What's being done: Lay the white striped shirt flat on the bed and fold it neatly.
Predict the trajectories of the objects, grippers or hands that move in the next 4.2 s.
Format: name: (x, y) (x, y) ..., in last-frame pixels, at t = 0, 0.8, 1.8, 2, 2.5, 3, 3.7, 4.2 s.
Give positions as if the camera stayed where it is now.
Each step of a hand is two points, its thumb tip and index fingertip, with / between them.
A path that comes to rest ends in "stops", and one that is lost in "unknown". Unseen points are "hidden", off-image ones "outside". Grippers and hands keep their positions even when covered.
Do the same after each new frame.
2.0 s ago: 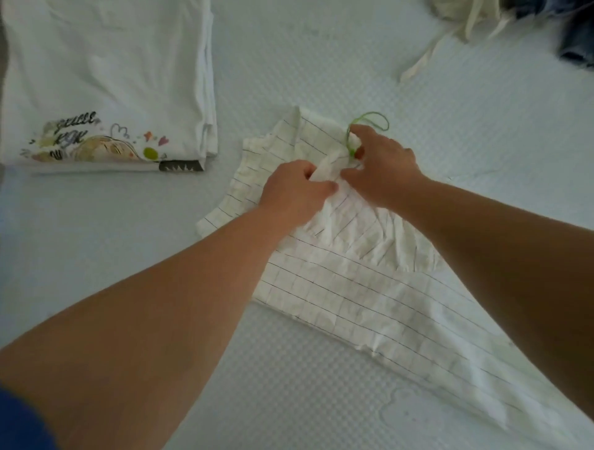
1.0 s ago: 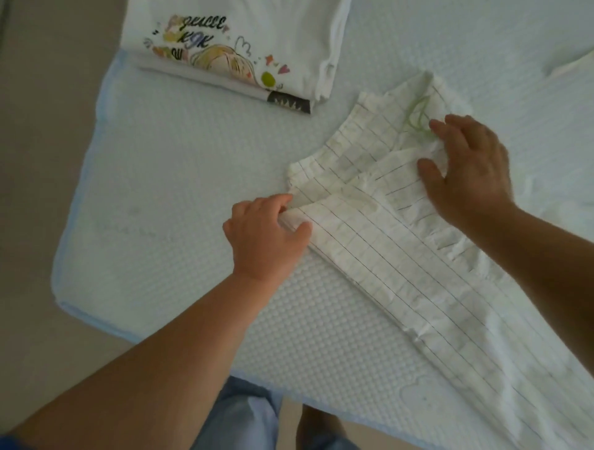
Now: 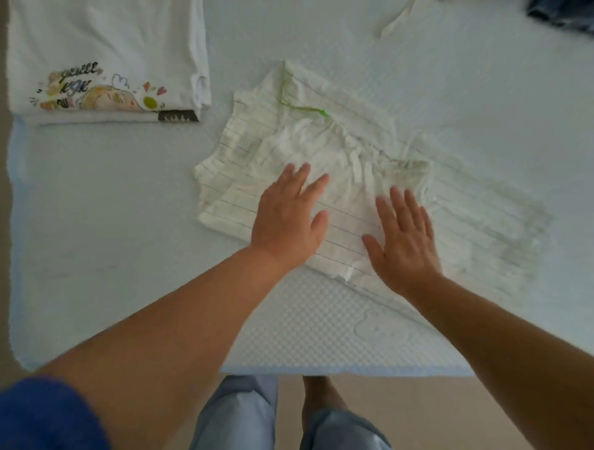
white striped shirt: (362, 204) (377, 201) (366, 160) (329, 150) (299, 166) (300, 171) (307, 171) (312, 172)
left hand: (326, 207)/(322, 168) (407, 277)/(417, 221) (268, 126)/(280, 118) (280, 133)/(281, 153) (246, 143)/(225, 154) (260, 146)/(237, 148) (269, 87)/(242, 37) (306, 157)/(284, 108)
right hand: (365, 230)/(380, 191) (509, 273)/(530, 283) (274, 139)/(312, 107) (272, 162)/(290, 136) (301, 198)/(335, 160) (336, 176)/(367, 141) (341, 166)/(375, 129) (337, 155)/(372, 120)

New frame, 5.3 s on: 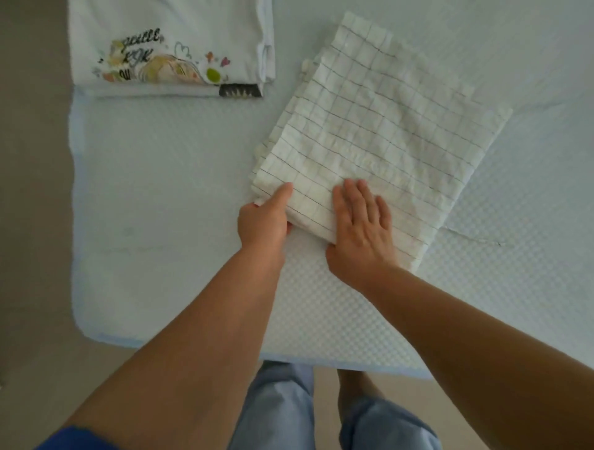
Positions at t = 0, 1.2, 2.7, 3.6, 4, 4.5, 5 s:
white striped shirt: (381, 144) (377, 200) (371, 207) (377, 202) (366, 203) (383, 199) (374, 195)
left hand: (291, 183)/(287, 195) (300, 168)/(306, 182) (320, 130)/(307, 131) (369, 160)/(381, 168) (302, 178)/(280, 180) (308, 159)/(302, 161) (292, 158)/(293, 139)
right hand: (338, 235)/(340, 178) (473, 162)/(466, 165) (452, 170)/(466, 167) (456, 171)/(464, 167) (462, 167)/(467, 166) (467, 195)/(467, 185) (463, 164)/(462, 147)

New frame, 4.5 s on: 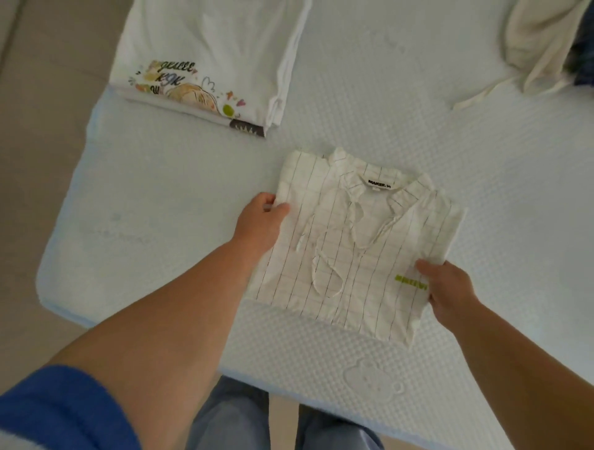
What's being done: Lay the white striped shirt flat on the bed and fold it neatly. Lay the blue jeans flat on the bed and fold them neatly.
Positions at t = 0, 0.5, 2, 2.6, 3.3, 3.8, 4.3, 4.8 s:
white striped shirt: (353, 246) (344, 241) (264, 74) (206, 39) stops
blue jeans: (585, 51) (585, 51) (585, 51) (585, 51) outside outside hidden hidden
left hand: (287, 200)/(282, 199) (269, 198)/(275, 183) (128, 61)/(122, 70) (325, 196)/(327, 189) (455, 206)/(449, 163) (454, 205)/(447, 160) (565, 363)/outside unknown
right hand: (412, 263)/(414, 255) (405, 239)/(408, 225) (274, 93)/(296, 97) (395, 230)/(397, 229) outside outside outside unknown

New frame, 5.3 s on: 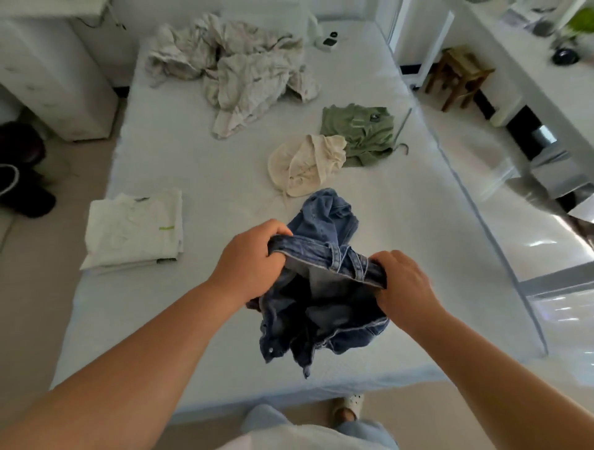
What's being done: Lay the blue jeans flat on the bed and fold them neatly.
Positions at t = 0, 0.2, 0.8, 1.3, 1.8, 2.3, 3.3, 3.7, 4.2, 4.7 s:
blue jeans: (320, 260) (360, 268) (353, 255) (327, 263) (444, 280) outside (274, 292) (215, 293) (225, 288) (225, 291)
left hand: (278, 248)/(296, 235) (286, 232)/(304, 213) (214, 276)/(225, 263) (234, 269)/(222, 286) (337, 247)/(347, 259) outside (196, 354)/(204, 355) (155, 350)/(157, 353) (195, 318)/(188, 322) (201, 328)/(205, 321)
right hand: (385, 285)/(369, 264) (440, 285)/(423, 273) (471, 243)/(471, 244) (456, 272)/(440, 256) (591, 273)/(568, 262) outside (242, 220)/(234, 216) (180, 246)/(180, 239) (211, 292)/(215, 280) (214, 281)/(215, 280)

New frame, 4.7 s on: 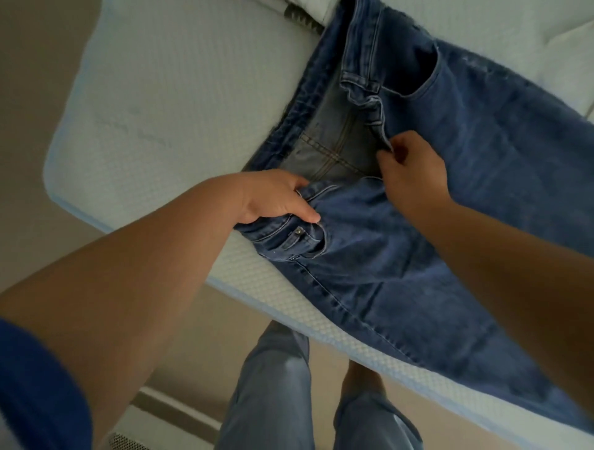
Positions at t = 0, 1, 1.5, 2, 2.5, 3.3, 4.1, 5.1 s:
blue jeans: (464, 241) (447, 215) (461, 223) (467, 201) (465, 200) (469, 213) (483, 237) outside
left hand: (317, 225)/(319, 204) (314, 139)/(304, 151) (315, 205)/(309, 160) (321, 123)/(325, 125) (375, 35)/(410, 60) (358, 49)/(362, 8) (490, 291)/(483, 284) outside
right hand: (382, 148)/(382, 146) (368, 148)/(366, 144) (339, 178)/(355, 139) (345, 153)/(362, 122) (365, 129)/(366, 124) (343, 183)/(361, 138) (540, 384)/(559, 368) outside

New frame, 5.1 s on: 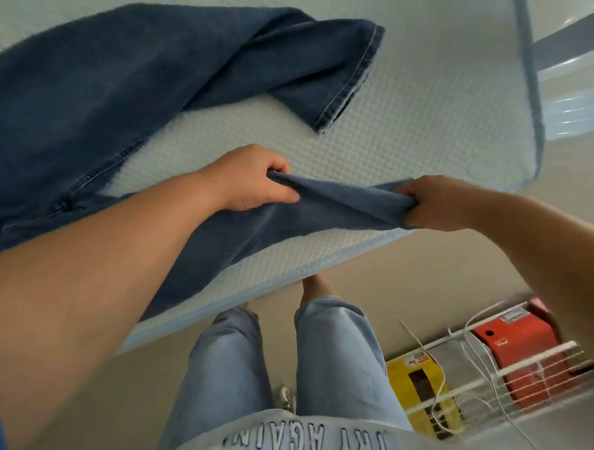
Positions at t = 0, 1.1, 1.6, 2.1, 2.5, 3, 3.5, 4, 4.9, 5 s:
blue jeans: (102, 153) (85, 80) outside (83, 124) (98, 15) (241, 12) (350, 50) (268, 85) (99, 139) (94, 151)
left hand: (299, 197)/(289, 194) (218, 60)/(202, 36) outside (216, 23)/(221, 21) outside outside outside outside (235, 101)/(197, 46) (233, 104)/(193, 44)
right hand: (404, 216)/(398, 215) (345, 69)/(347, 52) outside outside outside outside (443, 2)/(456, 15) outside (367, 49)/outside (380, 55)/outside

